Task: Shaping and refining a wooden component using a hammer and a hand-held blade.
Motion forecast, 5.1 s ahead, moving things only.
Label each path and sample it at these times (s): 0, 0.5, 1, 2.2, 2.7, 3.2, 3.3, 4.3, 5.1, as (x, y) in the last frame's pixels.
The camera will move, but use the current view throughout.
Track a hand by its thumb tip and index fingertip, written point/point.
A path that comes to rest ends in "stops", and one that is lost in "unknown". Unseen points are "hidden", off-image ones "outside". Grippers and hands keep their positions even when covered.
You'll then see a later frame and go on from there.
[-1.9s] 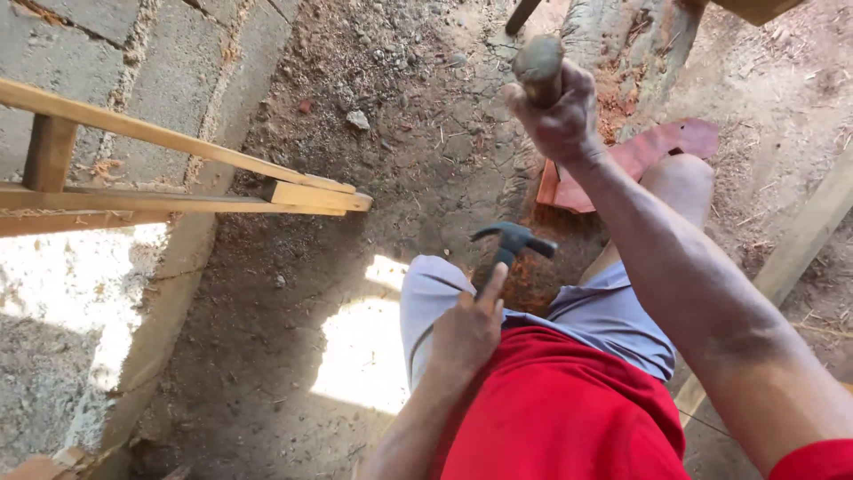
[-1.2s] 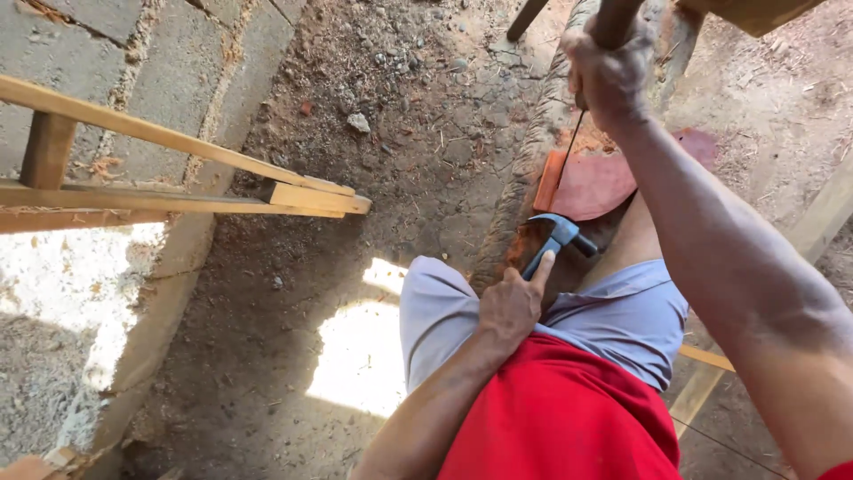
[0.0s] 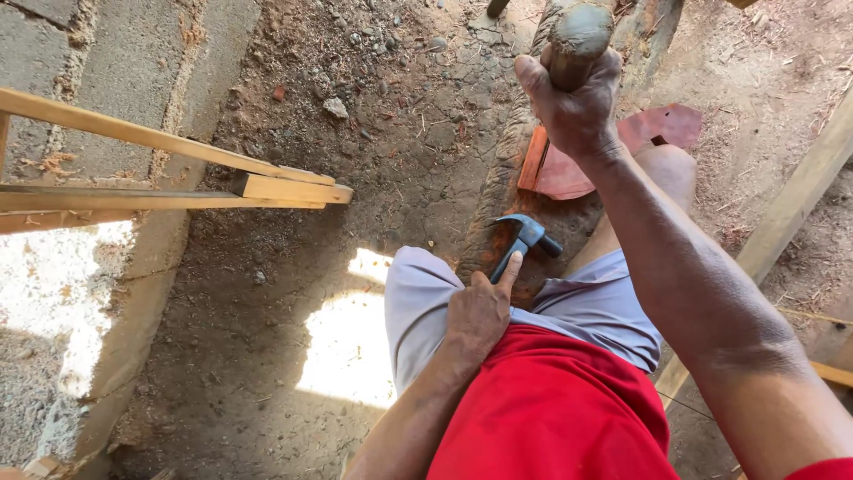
claw hammer with black handle: (514, 255) (515, 256) (513, 254) (552, 115) (595, 65) (487, 19) (587, 82) (563, 100) (442, 247)
long chisel blade with wooden handle: (570, 64) (582, 57) (585, 71) (584, 120) (579, 98) (587, 111) (579, 106) (556, 116) (587, 75)
left hand: (497, 289)/(516, 252) (497, 290)/(517, 253) (506, 291)/(513, 253) (524, 193)/(542, 113) (555, 187)/(572, 87) (528, 133)/outside (545, 180)/(570, 105) (529, 196)/(545, 105) (454, 285)/(442, 240)
right hand: (521, 60)/(535, 87) (532, 52)/(546, 70) (537, 66)/(549, 85) (547, 121)/(549, 108) (547, 104)/(567, 99) (548, 109)/(564, 111) (539, 108)/(548, 114) (525, 129)/(540, 137) (552, 62)/(572, 56)

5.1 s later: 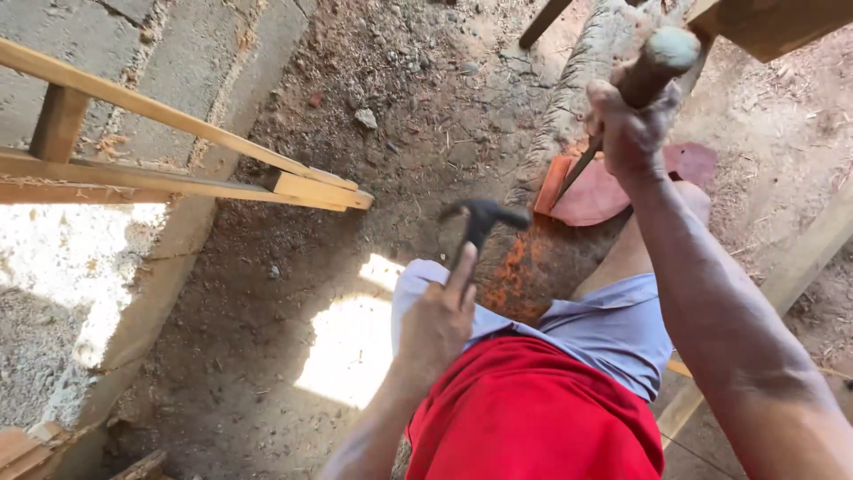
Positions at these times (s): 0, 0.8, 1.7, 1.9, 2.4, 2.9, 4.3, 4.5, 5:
claw hammer with black handle: (468, 251) (508, 286) (509, 286) (510, 286) (512, 274) (546, 131) (556, 146) (480, 85) (569, 143)
long chisel blade with wooden handle: (624, 101) (605, 97) (614, 95) (612, 97) (610, 114) (587, 128) (591, 159) (602, 145) (589, 143)
left hand: (475, 289)/(469, 244) (488, 321)/(507, 284) (491, 319)/(508, 283) (494, 319)/(511, 283) (503, 315)/(507, 274) (528, 205)/(527, 136) (526, 209)/(547, 138) (516, 148)/(502, 14) (535, 213)/(554, 136)
right hand: (591, 87)/(611, 83) (560, 96)/(575, 118) (570, 90)/(584, 110) (571, 94)/(584, 104) (566, 113)/(581, 113) (553, 122)/(561, 123) (559, 139)/(565, 142) (565, 143)/(562, 144) (553, 144)/(558, 147)

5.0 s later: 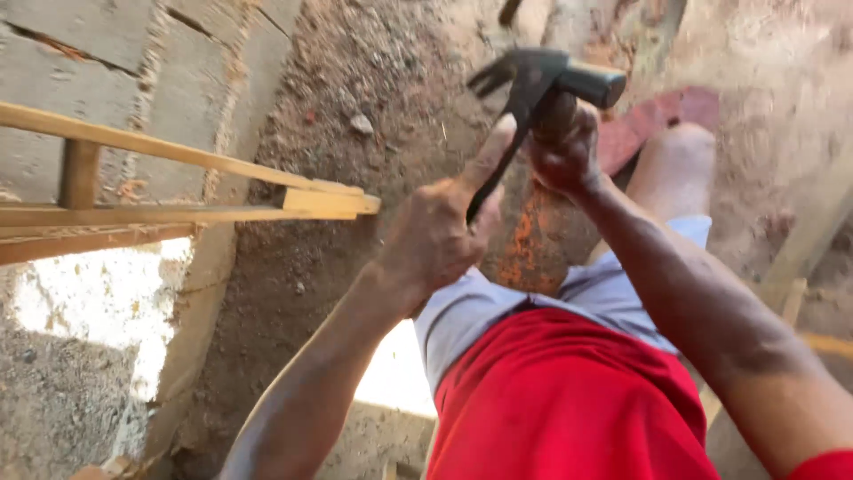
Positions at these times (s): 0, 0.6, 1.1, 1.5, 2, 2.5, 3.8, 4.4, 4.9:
claw hammer with black handle: (514, 125) (402, 194) (492, 262) (502, 266) (503, 266) (482, 232) (481, 36) (484, 261) (509, 274)
long chisel blade with wooden handle: (554, 120) (574, 82) (566, 84) (558, 72) (563, 69) (569, 82) (567, 81) (580, 55) (620, 92)
left hand: (497, 198)/(496, 121) (434, 236)/(398, 184) (499, 300)/(494, 261) (504, 305)/(503, 266) (505, 306)/(505, 268) (488, 278)/(476, 228) (492, 140)/(473, 40) (492, 296)/(479, 255) (499, 310)/(494, 269)
right hand: (520, 126)/(525, 128) (543, 86)/(551, 88) (528, 63)/(546, 77) (514, 70)/(529, 86) (519, 67)/(535, 85) (528, 80)/(541, 82) (531, 101)/(539, 97) (551, 46)/(561, 58) (538, 127)/(540, 73)

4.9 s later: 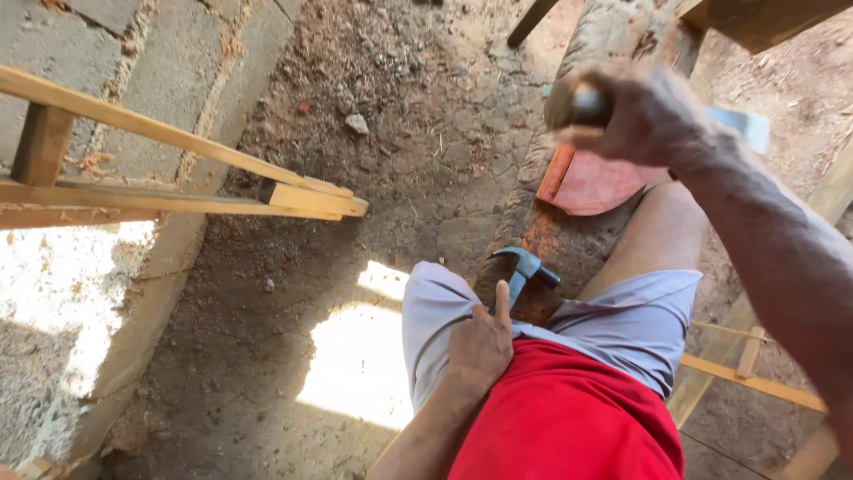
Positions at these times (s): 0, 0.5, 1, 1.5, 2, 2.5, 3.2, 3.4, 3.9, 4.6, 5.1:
claw hammer with black handle: (514, 287) (519, 288) (535, 312) (535, 312) (535, 312) (536, 282) (515, 282) (516, 282) (519, 283) (519, 271) (641, 79)
long chisel blade with wooden handle: (653, 117) (715, 187) (769, 205) (783, 211) (774, 222) (719, 189) (603, 55) (592, 55) (607, 61) (601, 73) (605, 84)
curved reddish wooden piece: (613, 179) (628, 178) (717, 166) (744, 168) (724, 179) (631, 188) (657, 180) stops
left hand: (499, 321)/(497, 279) (503, 332)/(499, 287) (559, 241)/(524, 204) (578, 224)/(554, 216) (566, 235)/(561, 199) (540, 299)/(521, 250) (487, 317)/(499, 277) (485, 319)/(501, 277) (487, 319)/(502, 279) (498, 312)/(499, 271) (575, 139)/(573, 66)
right hand: (564, 142)/(573, 88) (628, 213)/(628, 164) (658, 203)/(647, 177) (666, 206)/(646, 188) (663, 218)/(652, 188) (626, 209)/(606, 169) (548, 48)/(578, 74) (540, 48)/(571, 78) (562, 41)/(579, 74) (557, 63)/(573, 79) (565, 75)/(569, 70)

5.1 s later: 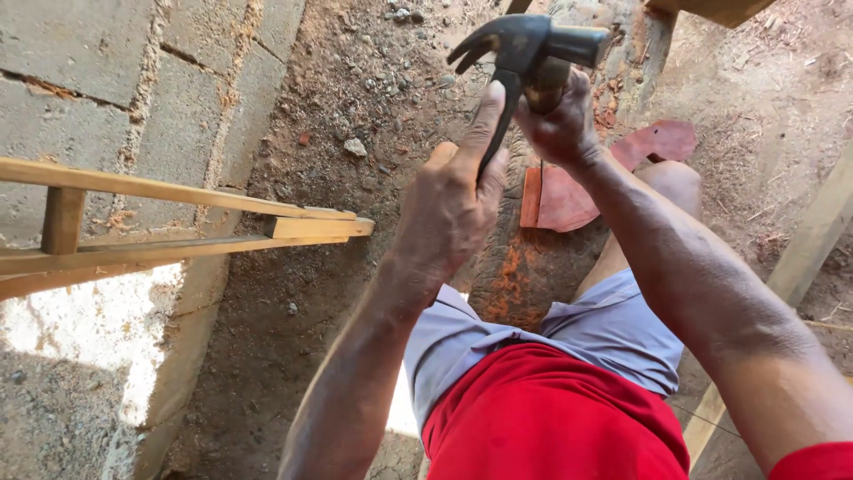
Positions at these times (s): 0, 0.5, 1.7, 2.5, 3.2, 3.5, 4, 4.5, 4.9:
claw hammer with black handle: (503, 107) (515, 115) (493, 138) (404, 243) (410, 243) (410, 182) (330, 133) (472, 152) (460, 185)
long chisel blade with wooden handle: (545, 93) (548, 105) (545, 120) (524, 102) (536, 101) (542, 120) (535, 124) (545, 123) (528, 154)
left hand: (508, 153)/(492, 87) (504, 175)/(499, 105) (493, 172)/(486, 97) (434, 270)/(396, 220) (437, 268)/(401, 220) (444, 229)/(396, 169) (388, 148)/(287, 69) (484, 188)/(471, 118) (472, 220)/(459, 158)
right hand: (505, 90)/(510, 84) (507, 107)/(515, 95) (508, 109)/(520, 109) (484, 105)/(507, 118) (495, 106)/(519, 116) (504, 123)/(503, 112) (498, 120)/(516, 130) (508, 134)/(519, 126) (494, 132)/(507, 132)

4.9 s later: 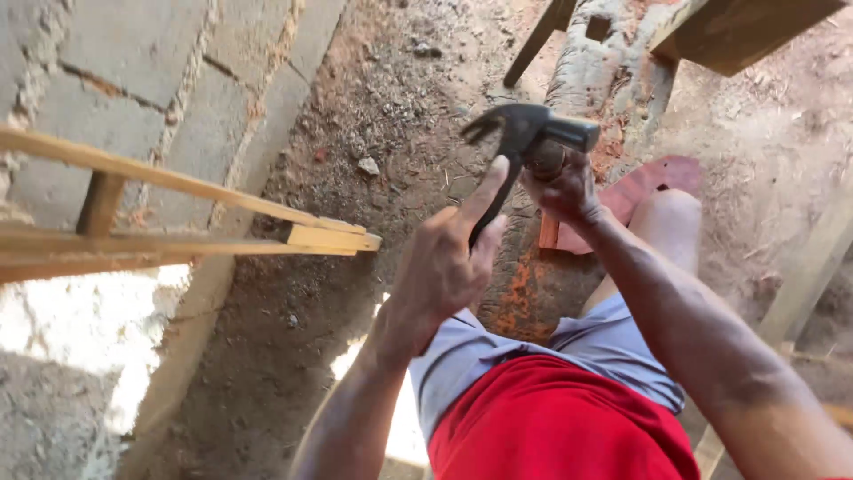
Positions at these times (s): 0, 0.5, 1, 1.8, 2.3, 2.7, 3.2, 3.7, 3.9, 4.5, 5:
claw hammer with black handle: (505, 173) (402, 236) (399, 245) (422, 244) (434, 196) (496, 79) (451, 88) (447, 216) (473, 275) (530, 289) (530, 289)
long chisel blade with wooden handle: (546, 160) (525, 123) (559, 123) (543, 111) (557, 132) (555, 129) (554, 143) (577, 104) (580, 120) (501, 280) (488, 273)
left hand: (499, 216)/(493, 153) (457, 257)/(422, 206) (453, 277)/(420, 231) (462, 281)/(430, 233) (470, 254)/(433, 199) (482, 158)/(458, 72) (453, 127)/(384, 40) (455, 245)/(430, 196) (487, 306)/(473, 264) (486, 294)/(511, 293) (505, 314)/(472, 266)
right hand: (515, 136)/(527, 137) (499, 114)/(509, 109) (529, 108)/(535, 124) (508, 110)/(523, 121) (528, 128)/(531, 132) (522, 127)/(529, 132) (531, 138)/(536, 133) (547, 107)/(557, 93) (548, 98)/(563, 99) (503, 346)/(484, 347) (574, 237)/(591, 156)

